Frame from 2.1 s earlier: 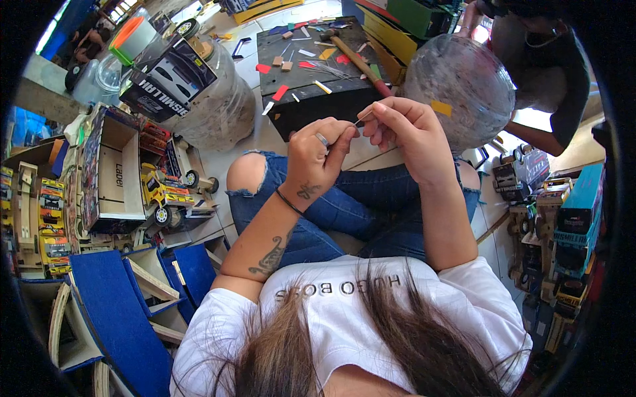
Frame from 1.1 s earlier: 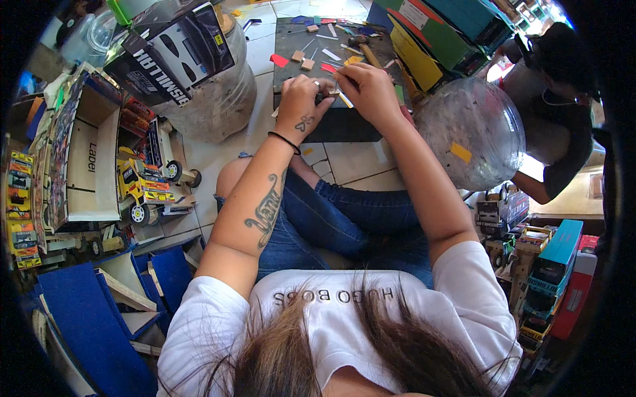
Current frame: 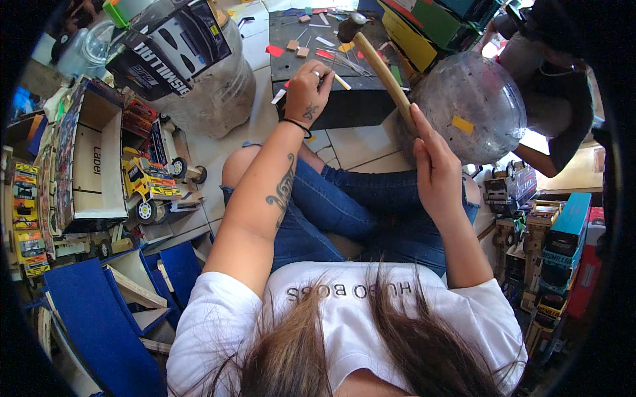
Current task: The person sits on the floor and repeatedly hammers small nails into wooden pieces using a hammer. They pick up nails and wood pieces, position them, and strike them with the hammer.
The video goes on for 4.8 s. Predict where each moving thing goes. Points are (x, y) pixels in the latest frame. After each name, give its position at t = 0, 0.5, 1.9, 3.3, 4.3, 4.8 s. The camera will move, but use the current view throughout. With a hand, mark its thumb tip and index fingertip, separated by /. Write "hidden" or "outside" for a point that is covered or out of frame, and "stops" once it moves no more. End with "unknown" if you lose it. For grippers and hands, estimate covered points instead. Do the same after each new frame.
hammer with wooden handle: (383, 71) (373, 85) (375, 86) (383, 61) (375, 66) (375, 66)
small wooden block: hidden hidden hidden (325, 78) (290, 71) hidden
left hand: (332, 74)/(327, 75) (333, 73)/(327, 74) (329, 73)/(325, 74) (321, 69)/(319, 68) (298, 75)/(294, 67) (340, 107)/(343, 104)
right hand: (417, 140)/(415, 105) (408, 143)/(402, 107) (407, 137)/(401, 101) (389, 86)/(384, 66) (388, 143)/(395, 120) (356, 173)/(355, 160)

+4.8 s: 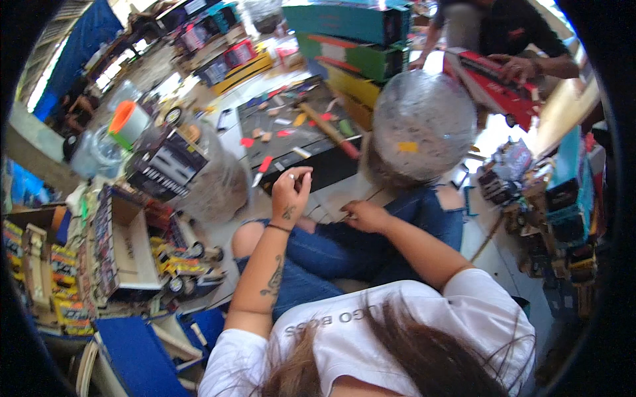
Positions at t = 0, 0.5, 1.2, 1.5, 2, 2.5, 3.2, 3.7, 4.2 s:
left hand: (306, 174)/(308, 170) (333, 208)/(330, 204) (330, 213)/(326, 206) (313, 176)/(310, 167) (268, 139)/(259, 130) (261, 138)/(255, 128) (239, 121)/(249, 125) (275, 115)/(268, 112) (268, 111)/(257, 110)
right hand: (347, 222)/(343, 211) (350, 225)/(351, 216) (350, 221)/(354, 216) (351, 225)/(354, 218) (347, 227)/(352, 221) stops

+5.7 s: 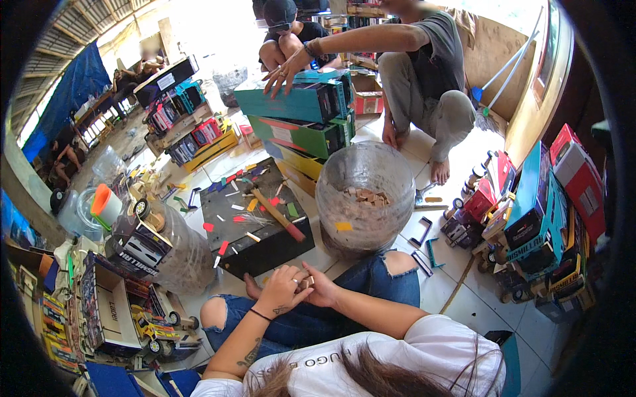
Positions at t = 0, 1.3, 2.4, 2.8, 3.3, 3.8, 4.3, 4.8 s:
left hand: (312, 291)/(306, 277) (256, 274)/(277, 263) (270, 272)/(289, 278) (266, 275)/(277, 271) (271, 273)/(283, 270) (280, 275)/(296, 276) (280, 277)/(301, 282) (288, 280)/(310, 288)
right hand: (303, 263)/(289, 275) (281, 296)/(266, 285) (275, 289)/(275, 271) (278, 288)/(281, 273) (281, 283)/(282, 263) (288, 279)/(281, 269) (290, 268)/(288, 261) (299, 260)/(290, 265)

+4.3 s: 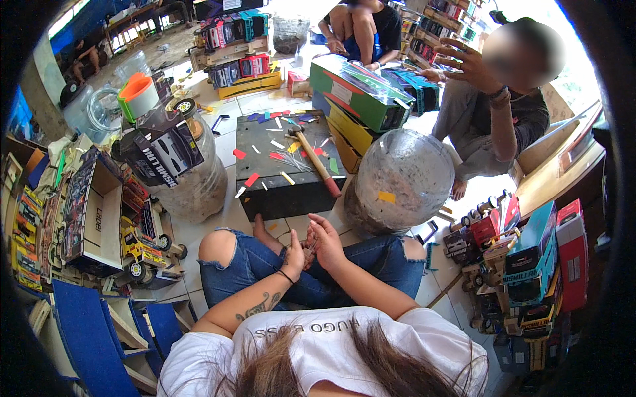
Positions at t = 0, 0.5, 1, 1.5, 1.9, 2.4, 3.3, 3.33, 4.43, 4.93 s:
left hand: (293, 229)/(309, 240) (305, 233)/(320, 248) (318, 233)/(319, 242) (258, 136)/(257, 144) (256, 113)/(261, 132) (234, 154)/(232, 149) (235, 178)/(224, 168) (235, 178)/(224, 168) (266, 165)/(271, 161) (264, 168)/(263, 167)
right hand: (312, 222)/(309, 215) (322, 216)/(310, 219) (346, 201)/(332, 195) (320, 225)/(310, 224) (317, 226)/(308, 227) (316, 227)/(312, 224) (410, 195)/(408, 193) (412, 191)/(409, 189) (277, 172)/(273, 161) (292, 160)/(293, 150)

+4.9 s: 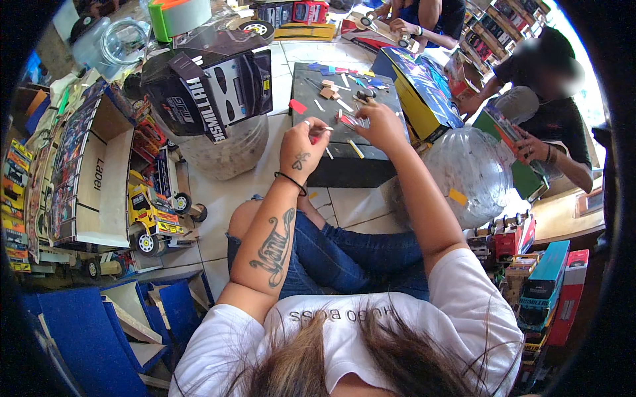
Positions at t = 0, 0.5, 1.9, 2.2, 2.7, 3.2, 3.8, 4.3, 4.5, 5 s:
small wooden block: (326, 129) (343, 140) stops
thin metal nail: hidden (361, 114) (348, 136) (348, 136) (347, 136) (350, 136) (354, 136) (347, 138) stops
left hand: (327, 131)/(324, 128) (341, 144)/(338, 137) (346, 145)/(342, 137) (344, 145)/(341, 137) (344, 145)/(341, 138) (347, 141)/(343, 139) (343, 147)/(340, 141) (341, 147)/(339, 141) (342, 147)/(339, 141) (344, 139)/(341, 137)
right hand: (355, 126)/(358, 116) (364, 110)/(364, 110) (351, 137)/(353, 133) (351, 136)/(353, 133) (349, 137)/(352, 133) (363, 143)/(366, 133) (360, 131)/(362, 132) (349, 132)/(352, 132) stops

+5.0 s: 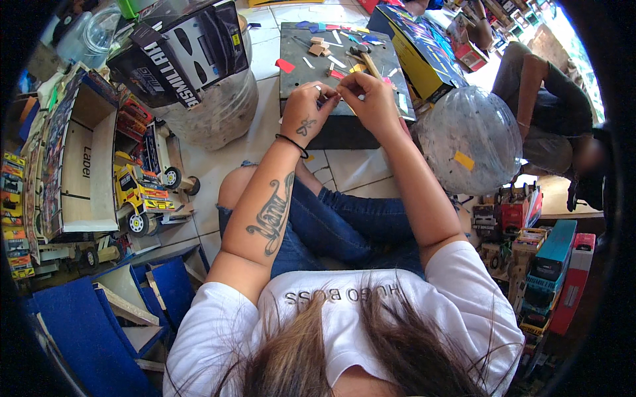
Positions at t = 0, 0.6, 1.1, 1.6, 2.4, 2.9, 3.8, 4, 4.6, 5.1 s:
hammer with wooden handle: (374, 69) (395, 79) (392, 111) (413, 108) (388, 105) (397, 93) (392, 77) (392, 77) (392, 77) (392, 86)
small wooden block: (333, 96) (330, 96) (330, 96) (333, 92) hidden hidden (369, 111) (372, 114) (357, 114) hidden
left hand: (337, 97)/(334, 95) (336, 95)/(333, 97) (337, 97)/(332, 98) (337, 95)/(335, 94) (337, 94)/(333, 97) (338, 94)/(336, 93) (367, 111)/(372, 124) (367, 114)/(372, 130) (356, 121)/(359, 113) (339, 94)/(333, 93)
right hand: (343, 91)/(346, 84) (415, 121)/(411, 109) (422, 169)/(420, 146) (424, 163)/(416, 142) (413, 158)/(411, 124) (410, 131)/(411, 107) (373, 93)/(372, 99) (376, 94)/(372, 102) (370, 95)/(376, 97) (401, 118)/(405, 96)

